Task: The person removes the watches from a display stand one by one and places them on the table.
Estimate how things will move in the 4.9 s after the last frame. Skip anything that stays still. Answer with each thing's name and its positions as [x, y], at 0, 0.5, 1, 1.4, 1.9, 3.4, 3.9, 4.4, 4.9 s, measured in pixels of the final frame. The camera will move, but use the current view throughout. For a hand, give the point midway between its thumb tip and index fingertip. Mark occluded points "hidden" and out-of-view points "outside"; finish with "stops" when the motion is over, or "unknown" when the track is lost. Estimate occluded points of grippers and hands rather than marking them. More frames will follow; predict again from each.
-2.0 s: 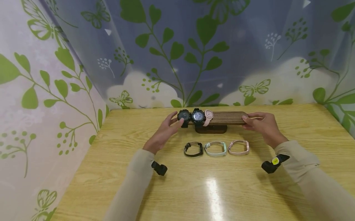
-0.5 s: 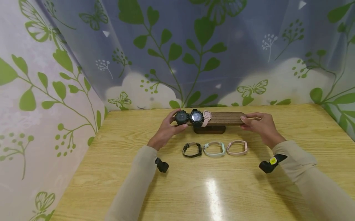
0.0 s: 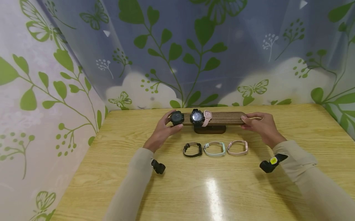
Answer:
black sports watch with dark face: [177, 118] [170, 120] [169, 128] [173, 136] [193, 147] [245, 167] [250, 168] [250, 169] [244, 169]
left hand: [179, 117] [173, 118] [172, 127] [178, 136] [196, 147] [244, 164] [247, 167] [249, 163] [243, 161]

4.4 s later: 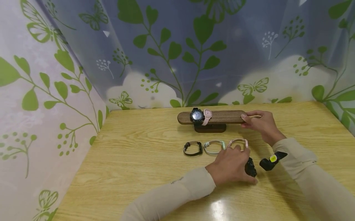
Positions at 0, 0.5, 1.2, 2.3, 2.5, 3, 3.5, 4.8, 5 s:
black sports watch with shiny face: [197, 116] [197, 116] [197, 116] [196, 116] [196, 116] [191, 117] [185, 117] [176, 129] [180, 133]
left hand: [249, 162] [243, 159] [205, 125] [198, 118] [198, 118] [194, 118] [187, 119] [178, 130] [182, 134]

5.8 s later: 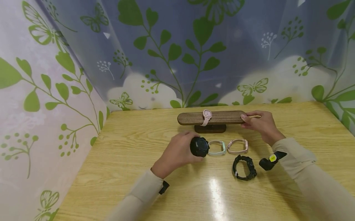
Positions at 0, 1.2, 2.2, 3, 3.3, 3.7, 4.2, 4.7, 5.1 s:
black sports watch with shiny face: [199, 147] [222, 164] [224, 167] [219, 166] stops
left hand: [201, 146] [218, 162] [222, 164] [206, 128] [201, 120] [200, 116] [202, 116] [205, 117] [207, 117]

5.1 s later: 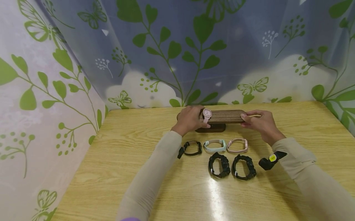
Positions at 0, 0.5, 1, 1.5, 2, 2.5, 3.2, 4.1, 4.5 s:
pink square-faced watch: [207, 115] [206, 115] [201, 115] [193, 115] [187, 116] [179, 116] [173, 125] [188, 149] [196, 160]
left hand: [206, 117] [206, 117] [202, 118] [195, 118] [188, 118] [181, 118] [176, 127] [188, 151] [193, 160]

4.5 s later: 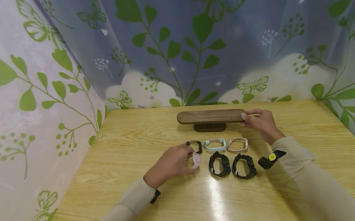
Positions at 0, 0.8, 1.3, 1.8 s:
pink square-faced watch: [196, 160] [201, 164] stops
left hand: [194, 160] [199, 165] stops

